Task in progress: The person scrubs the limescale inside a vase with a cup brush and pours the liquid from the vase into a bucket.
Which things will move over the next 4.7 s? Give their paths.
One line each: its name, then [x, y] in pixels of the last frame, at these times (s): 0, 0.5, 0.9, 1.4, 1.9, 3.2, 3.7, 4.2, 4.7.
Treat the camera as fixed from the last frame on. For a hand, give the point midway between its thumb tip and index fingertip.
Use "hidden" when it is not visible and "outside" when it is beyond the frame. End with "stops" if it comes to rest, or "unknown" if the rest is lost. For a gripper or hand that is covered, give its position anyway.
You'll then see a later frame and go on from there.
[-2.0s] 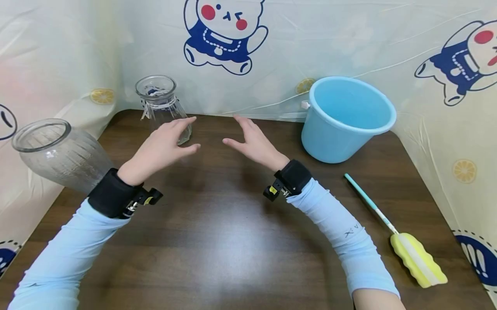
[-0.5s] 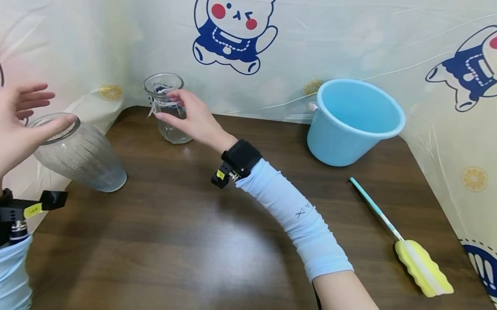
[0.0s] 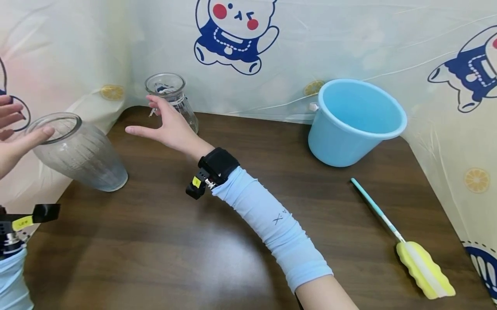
tall ribbed glass vase: [82, 155] [82, 155] [78, 156] [85, 157] [107, 159] [227, 152] [262, 162] [270, 173] [269, 178]
left hand: [17, 116] [32, 139] [53, 142] [62, 145] [89, 148] [213, 147] [249, 157] [258, 166] [257, 173]
right hand: [131, 110] [119, 130] [111, 138] [103, 146] [105, 150] [226, 150] [262, 161] [269, 171] [269, 178]

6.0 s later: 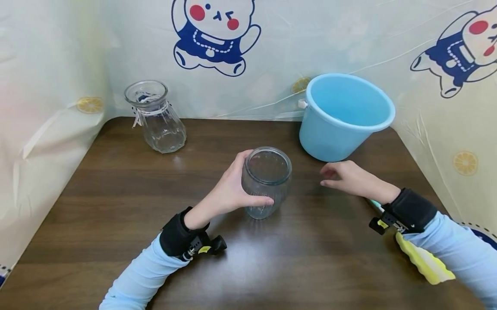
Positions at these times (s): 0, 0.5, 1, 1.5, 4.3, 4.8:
yellow sponge cup brush with teal handle: [401, 236] [401, 236] [394, 227] [396, 226] hidden hidden
right hand: [315, 179] [331, 174] [340, 178] [346, 179] unknown

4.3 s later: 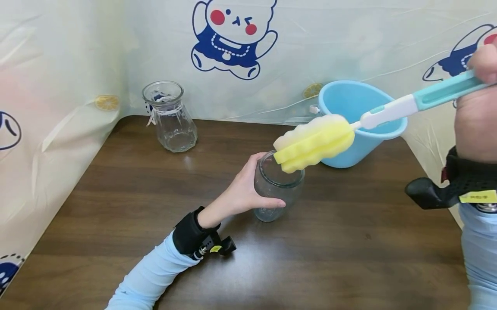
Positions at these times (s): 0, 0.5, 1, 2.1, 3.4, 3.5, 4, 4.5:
yellow sponge cup brush with teal handle: hidden hidden hidden [282, 178] [293, 161] [288, 168] [280, 178] [283, 181]

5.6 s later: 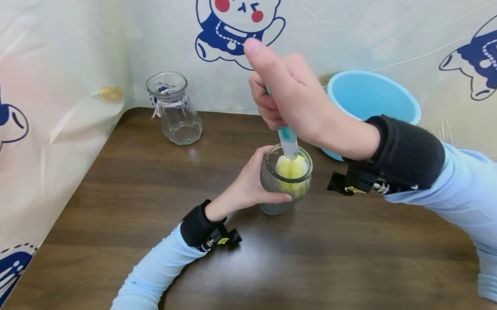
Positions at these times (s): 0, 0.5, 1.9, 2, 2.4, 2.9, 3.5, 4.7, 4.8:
yellow sponge cup brush with teal handle: hidden [282, 172] [302, 141] [303, 138] [292, 161] [284, 172] [301, 155] [294, 163] [288, 170]

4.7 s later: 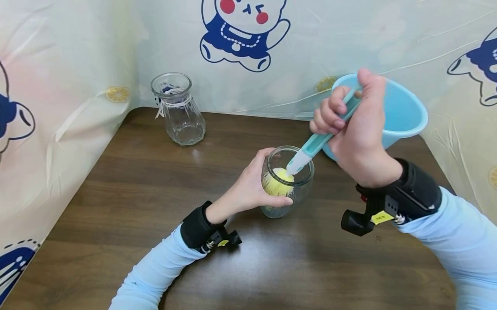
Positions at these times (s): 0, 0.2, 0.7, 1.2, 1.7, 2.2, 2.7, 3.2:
yellow sponge cup brush with teal handle: [295, 166] [289, 173] [293, 170] [300, 162] [306, 153] [291, 173] [306, 154] [299, 155]
right hand: [344, 92] [321, 109] [335, 100] unknown

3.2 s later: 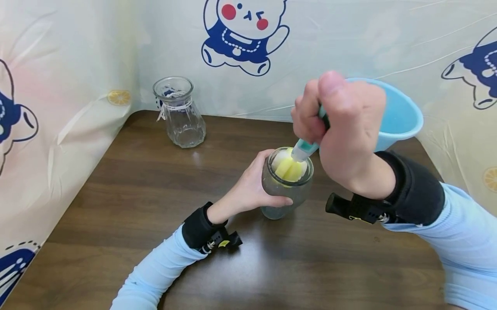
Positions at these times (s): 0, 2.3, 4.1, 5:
yellow sponge cup brush with teal handle: [299, 154] [296, 155] [302, 150] [287, 175]
right hand: [316, 114] [269, 100] [306, 75] [278, 138]

